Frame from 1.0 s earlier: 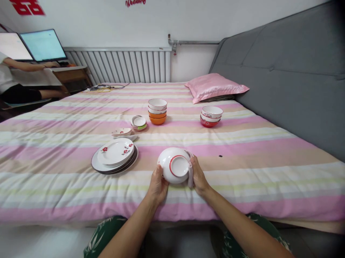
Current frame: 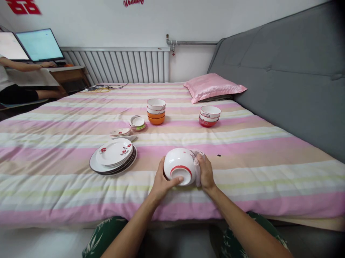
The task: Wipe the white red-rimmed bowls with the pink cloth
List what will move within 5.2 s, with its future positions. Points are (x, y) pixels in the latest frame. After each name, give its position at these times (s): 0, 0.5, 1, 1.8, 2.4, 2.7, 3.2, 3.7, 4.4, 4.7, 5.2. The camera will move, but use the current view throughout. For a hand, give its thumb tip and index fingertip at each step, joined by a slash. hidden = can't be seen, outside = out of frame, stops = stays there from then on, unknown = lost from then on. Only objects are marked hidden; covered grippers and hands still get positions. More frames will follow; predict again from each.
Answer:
pink cloth: (197, 168) (195, 166) (190, 167) (198, 169) (195, 169) (195, 164) (194, 167) (194, 166) (193, 169) stops
left hand: (183, 177)/(171, 156) (180, 186)/(171, 153) (181, 186)/(169, 152) (182, 185)/(168, 154) (183, 185)/(169, 153) (184, 186)/(170, 154) (183, 185)/(168, 154) (180, 182)/(166, 152) (181, 183)/(171, 154) (182, 186)/(174, 155) (185, 185)/(171, 154)
right hand: (199, 154)/(192, 153) (195, 162)/(189, 157) (190, 163)/(185, 160) (198, 159)/(190, 160) (199, 159)/(186, 154) (195, 156)/(192, 150) (192, 166)/(189, 155) (184, 172)/(186, 152) (180, 182)/(185, 154) (179, 184)/(182, 156) (180, 180)/(183, 156)

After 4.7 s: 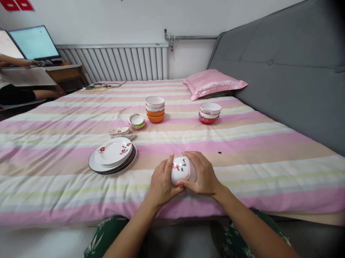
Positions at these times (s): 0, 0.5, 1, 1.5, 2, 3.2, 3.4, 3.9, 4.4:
pink cloth: (191, 169) (192, 168) (199, 164) (198, 171) (195, 171) (193, 174) (193, 172) (197, 167) (196, 173)
left hand: (182, 184)/(174, 153) (185, 183)/(170, 153) (189, 182)/(176, 160) (184, 182)/(167, 154) (183, 180)/(169, 153) (183, 180)/(172, 154) (182, 178)/(171, 153) (179, 179)/(173, 159) (182, 182)/(175, 160)
right hand: (179, 182)/(182, 155) (180, 179)/(182, 154) (187, 172)/(190, 150) (183, 184)/(189, 155) (180, 182)/(187, 156) (178, 186)/(186, 160) (178, 182)/(186, 157) (183, 175)/(190, 153) (182, 186)/(189, 158)

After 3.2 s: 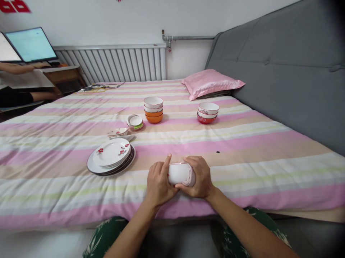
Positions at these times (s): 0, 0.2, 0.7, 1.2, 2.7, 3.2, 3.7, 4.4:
white red-rimmed bowl: (180, 173) (179, 172) (180, 168) (181, 172) (182, 171) (179, 170) (181, 171) (180, 162)
pink cloth: (191, 174) (191, 172) (195, 167) (194, 172) (193, 171) (193, 166) (194, 170) (192, 161)
left hand: (181, 180)/(170, 154) (180, 178)/(168, 154) (178, 180)/(171, 160) (180, 182)/(172, 161) (179, 178)/(173, 158) (176, 178)/(167, 158) (180, 179)/(171, 161) (186, 185)/(178, 160)
right hand: (176, 186)/(184, 160) (176, 182)/(184, 157) (181, 175)/(188, 153) (180, 186)/(186, 158) (178, 181)/(186, 158) (180, 175)/(187, 155) (180, 182)/(188, 157) (179, 167)/(185, 151)

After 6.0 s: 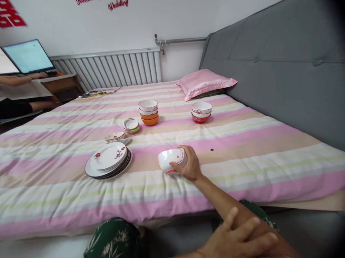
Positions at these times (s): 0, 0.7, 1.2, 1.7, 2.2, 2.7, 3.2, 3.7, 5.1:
white red-rimmed bowl: (171, 161) (169, 173) (172, 173) (175, 164) (178, 168) (178, 169) (180, 168) stops
pink cloth: (183, 158) (177, 179) (186, 163) (193, 159) (180, 147) (177, 152) (178, 157) (174, 164) (173, 170)
right hand: (171, 162)/(178, 148) (165, 190)/(170, 168) (182, 166)/(181, 158) (186, 153)/(184, 153) (183, 160)/(176, 152) (184, 166)/(172, 156) (180, 166)/(173, 159) (181, 175)/(170, 169) (181, 175)/(167, 171)

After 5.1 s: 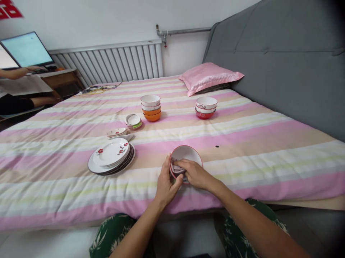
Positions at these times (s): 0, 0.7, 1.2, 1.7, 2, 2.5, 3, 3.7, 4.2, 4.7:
pink cloth: (177, 167) (206, 146) (190, 153) (183, 152) (180, 156) (175, 163) (175, 178) (210, 141) (187, 153) (185, 162)
left hand: (180, 174)/(170, 155) (182, 174)/(168, 154) (187, 180)/(173, 157) (186, 180)/(174, 157) (185, 180)/(173, 158) (191, 187)/(176, 160) (190, 188)/(172, 158) (191, 186)/(170, 156) (190, 185)/(170, 156) (192, 184)/(174, 156)
right hand: (186, 172)/(171, 168) (205, 150)/(210, 145) (186, 158)/(193, 143) (182, 161)/(184, 145) (179, 166)/(176, 150) (180, 172)/(169, 160) (184, 180)/(171, 181) (214, 145)/(209, 142) (190, 159)/(182, 155) (188, 163)/(183, 158)

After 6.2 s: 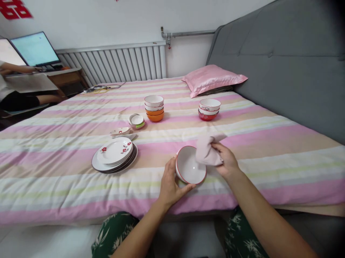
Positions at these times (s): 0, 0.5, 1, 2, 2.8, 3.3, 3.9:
white red-rimmed bowl: (190, 165) (191, 165) (190, 170) (192, 170) (184, 173) stops
pink cloth: (208, 150) (204, 146) (183, 146) (200, 152) (190, 158) (190, 161) (194, 157)
left hand: (195, 186)/(177, 157) (195, 186)/(177, 157) (196, 187)/(180, 159) (194, 189)/(185, 161) (190, 186)/(176, 156) (181, 184)/(178, 159) (178, 184)/(176, 158)
right hand: (210, 144)/(210, 141) (206, 144)/(205, 139) (189, 162)/(180, 149) (195, 156)/(193, 151) (193, 163)/(183, 159) (192, 162)/(181, 157) (189, 162)/(185, 153)

